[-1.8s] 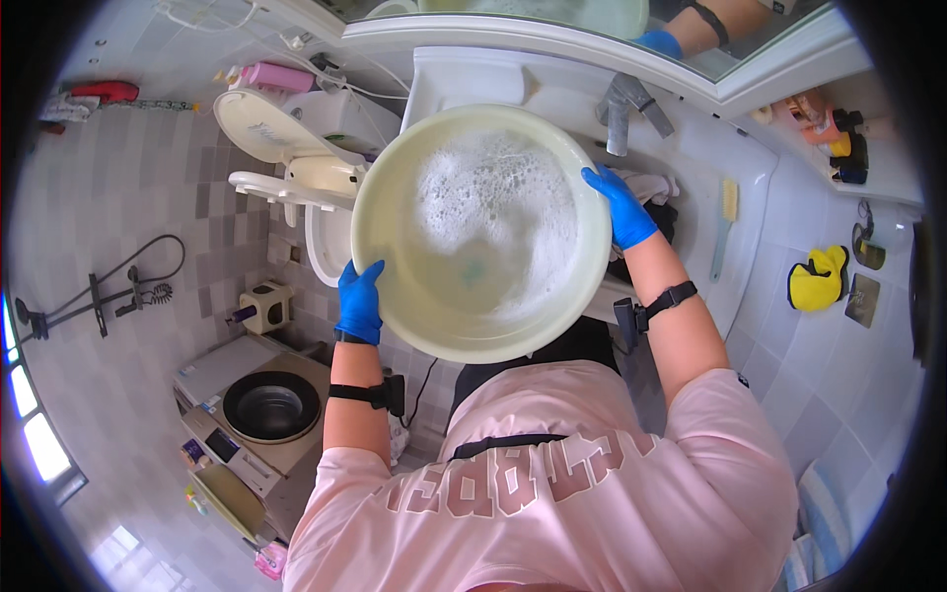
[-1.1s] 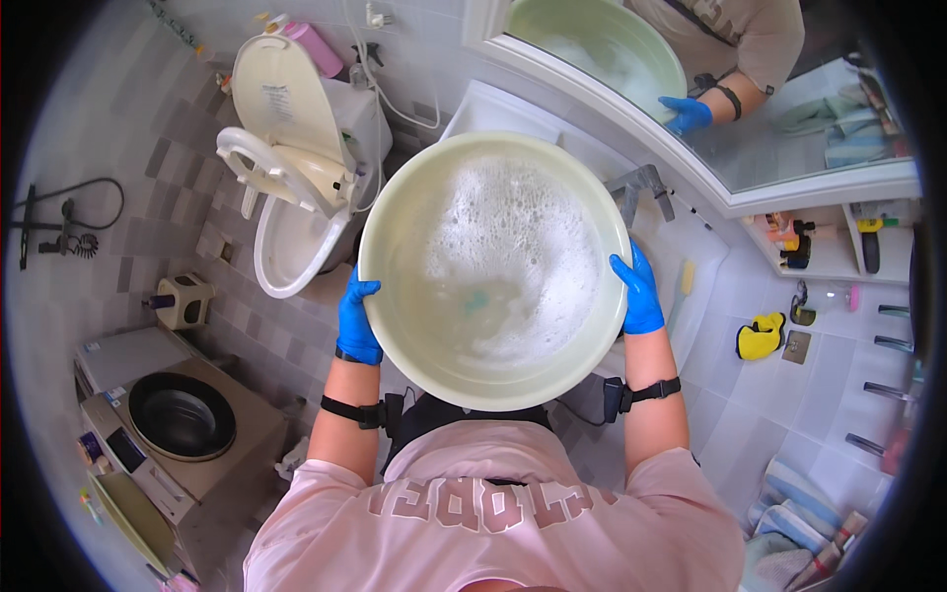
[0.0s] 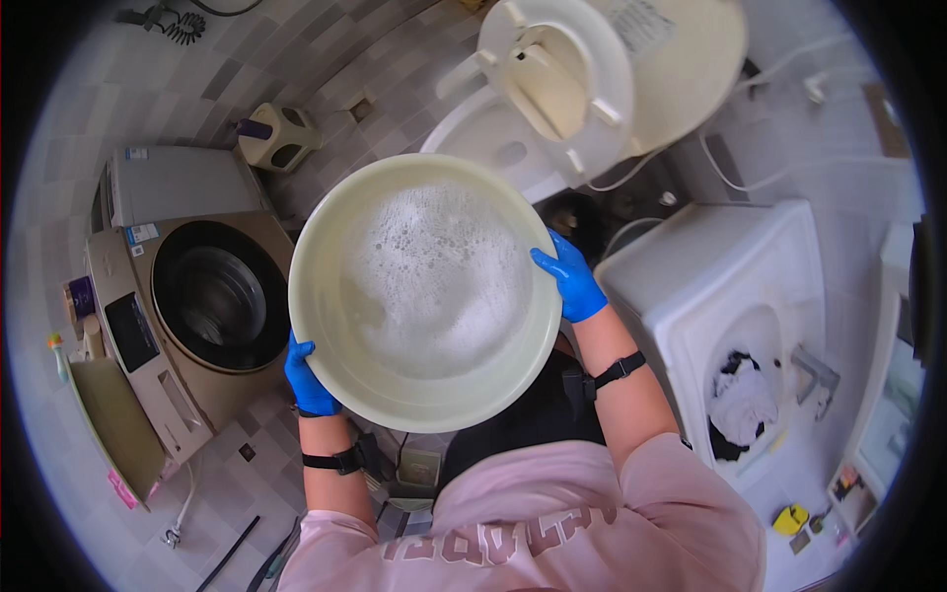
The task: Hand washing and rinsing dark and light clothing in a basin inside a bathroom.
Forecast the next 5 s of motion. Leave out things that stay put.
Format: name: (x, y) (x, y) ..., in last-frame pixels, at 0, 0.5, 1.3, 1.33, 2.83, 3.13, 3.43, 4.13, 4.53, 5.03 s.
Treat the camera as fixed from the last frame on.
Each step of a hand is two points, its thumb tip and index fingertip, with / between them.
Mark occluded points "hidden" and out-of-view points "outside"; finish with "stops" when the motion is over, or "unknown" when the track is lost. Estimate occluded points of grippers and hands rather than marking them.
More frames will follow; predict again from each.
pale green basin with whale print: (425, 292) (418, 225) (420, 210) (420, 210) (417, 197) (423, 189) (425, 180) (396, 273) (506, 388) (679, 392)
left hand: (312, 346)/(314, 302) (324, 272)/(325, 246) (330, 219)/(333, 196) (329, 218)/(333, 196) (331, 123)/(353, 126) (362, 90)/(376, 88) (377, 75)/(388, 73) (288, 338)/(284, 309) (328, 418)/(328, 369) (547, 431)/(558, 391)
right hand: (534, 250)/(527, 226) (497, 197)/(490, 182) (501, 196)/(494, 185) (501, 196)/(494, 186) (490, 210)/(476, 207) (481, 219)/(466, 225) (481, 217)/(464, 222) (521, 241)/(502, 222) (703, 373)/(680, 345) (763, 423)/(752, 407)

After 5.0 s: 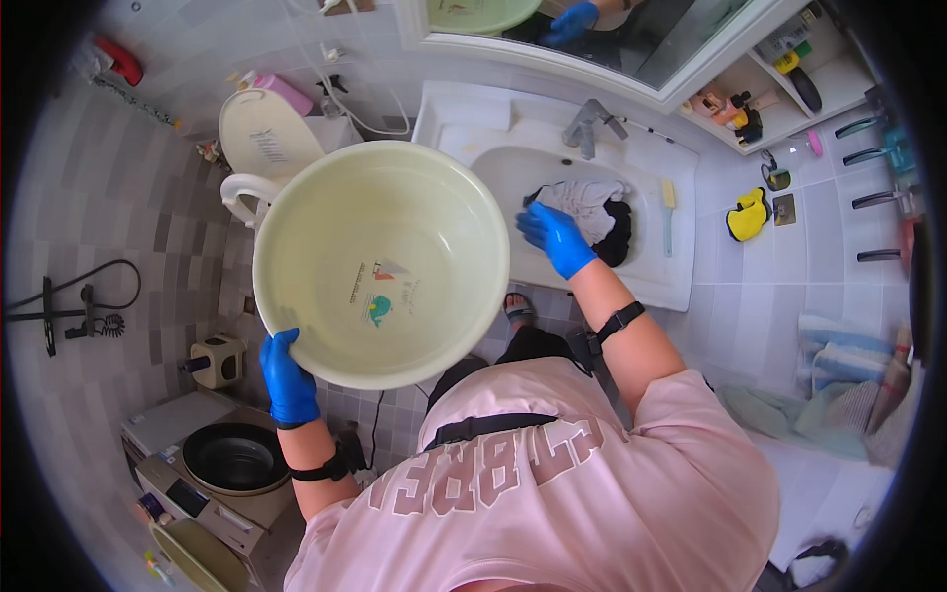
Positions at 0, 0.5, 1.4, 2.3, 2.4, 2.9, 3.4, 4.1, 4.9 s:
pale green basin with whale print: (382, 265) (387, 243) (401, 225) (520, 190) (524, 189) (523, 195) (533, 201) (534, 200) (526, 205)
white garment: (582, 204) (565, 209) (555, 207) (600, 184) stops
left hand: (291, 333)/(293, 317) (311, 338)/(311, 326) (350, 355)/(343, 332) (454, 215)/(451, 215) (462, 215)/(457, 212) (450, 211)/(451, 205) (446, 187)/(453, 187) (453, 198)/(454, 200) (438, 206)/(439, 210)
right hand: (535, 206)/(523, 210) (575, 248)/(563, 213) (569, 234)/(564, 199) (601, 174)/(597, 181) (596, 196)/(599, 204) (603, 218)/(602, 222) (607, 245)/(606, 251) (619, 211)/(621, 220) (607, 220)/(614, 226)

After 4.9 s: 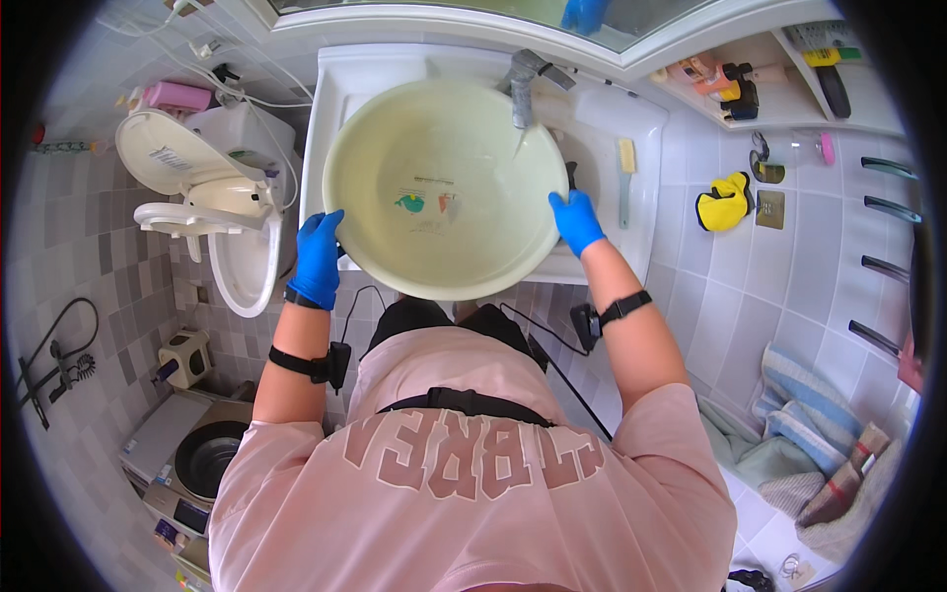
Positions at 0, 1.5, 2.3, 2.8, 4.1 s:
pale green basin with whale print: (445, 189) (439, 191) (439, 184) (441, 174) (472, 164)
left hand: (337, 213)/(342, 214) (324, 163)/(327, 167) (347, 211)/(346, 213) (298, 160)/(315, 160) (408, 50)/(436, 68)
right hand: (549, 192)/(558, 196) (531, 249)/(528, 256) (547, 212)/(535, 217) (526, 250)/(518, 271) (521, 224)/(516, 230)

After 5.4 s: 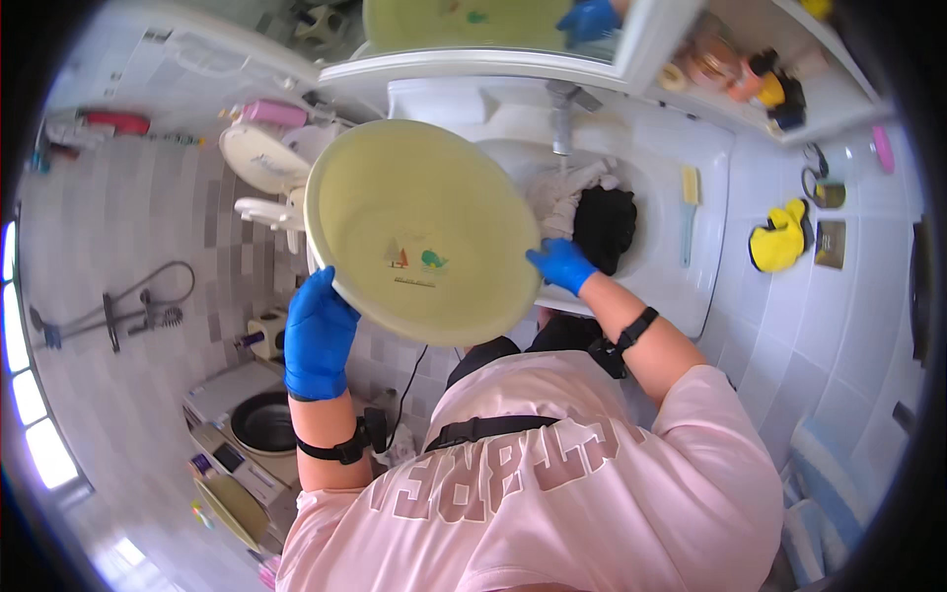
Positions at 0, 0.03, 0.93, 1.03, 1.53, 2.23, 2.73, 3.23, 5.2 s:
pale green basin with whale print: (423, 232) (414, 237) (256, 382) (274, 363) (268, 395) (243, 456) (226, 532) (254, 533) (224, 510)
olive green basin with round sticker: (234, 511) (234, 511) (234, 511) (234, 511) (234, 511) (229, 527) (218, 541) (241, 538) (216, 517)
left hand: (311, 270)/(337, 248) (311, 283)/(334, 262) (284, 412)/(284, 387) (288, 414)/(288, 390) (279, 490)/(279, 487) (253, 560)/(250, 555) (249, 583)/(247, 578) (272, 569)/(275, 560) (212, 562)/(206, 555)
right hand: (532, 251)/(541, 248) (535, 239)/(546, 235) (440, 205)/(447, 206) (369, 249)/(362, 263) (295, 346)/(294, 331) (245, 401)/(243, 389) (203, 487)/(208, 483) (223, 496)/(227, 490) (288, 333)/(290, 333)

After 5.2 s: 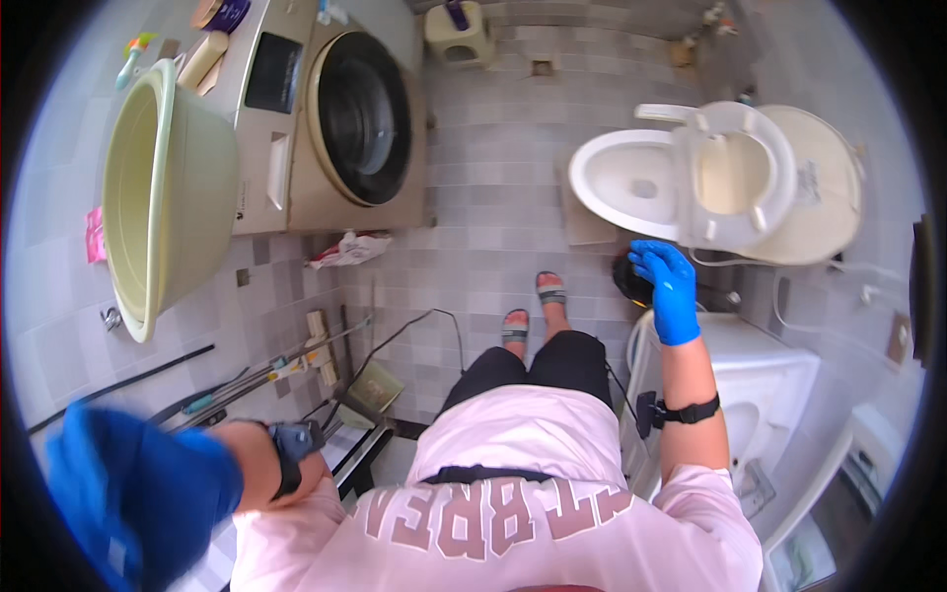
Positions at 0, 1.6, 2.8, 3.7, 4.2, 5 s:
white garment: hidden (727, 454) (732, 430) (795, 552) (729, 440) (779, 449)
left hand: (122, 564)/(120, 564) (708, 452)/(723, 430) (718, 401)/(713, 392) (731, 476)/(754, 444) (706, 440)/(699, 438) (722, 410)/(714, 410)
right hand: (648, 253)/(639, 245) (727, 441)/(723, 441) (729, 442)/(734, 437) (781, 589)/(792, 587) (712, 446)/(730, 441) (773, 449)/(786, 453)

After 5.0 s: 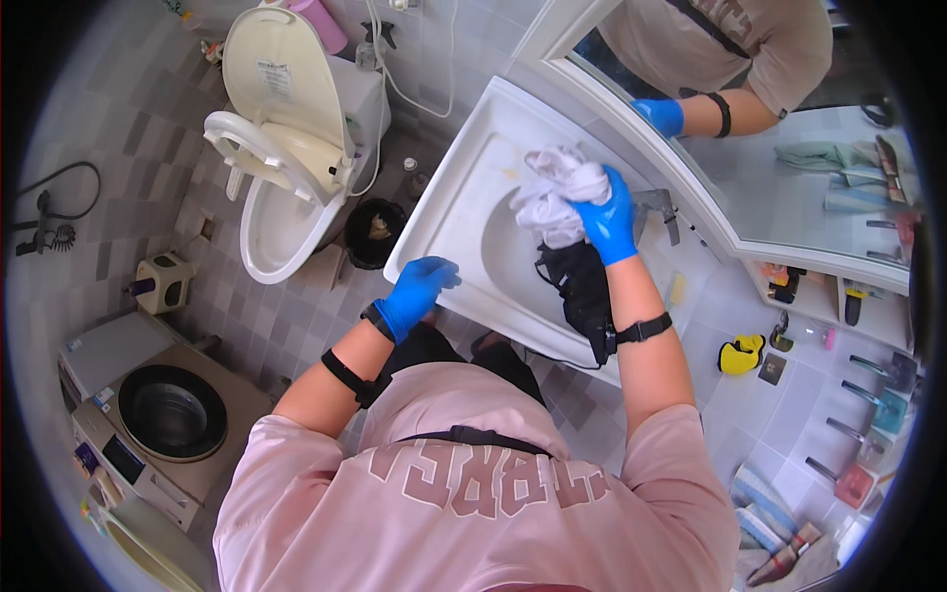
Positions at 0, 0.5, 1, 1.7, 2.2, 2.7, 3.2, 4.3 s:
white garment: (559, 192) (505, 156) (510, 163) stops
black garment: (583, 289) (583, 289) (593, 284) (550, 240) (540, 246) stops
black garment with straps: hidden hidden (554, 255) (554, 255) (582, 274) (599, 295) (608, 284) (562, 282)
left hand: (452, 268)/(457, 272) (435, 254)/(443, 256) (458, 253)/(463, 259) (467, 252)/(469, 258) (448, 267)/(448, 273) (500, 279)/(500, 282) (486, 273)/(488, 277) (524, 290)/(523, 256)
right hand: (570, 192)/(594, 168) (522, 190)/(546, 161) (595, 303)/(615, 283) (558, 255)/(580, 242) (579, 299)/(610, 281) (627, 303)/(640, 300) (643, 278)/(661, 268) (567, 288)/(577, 264)

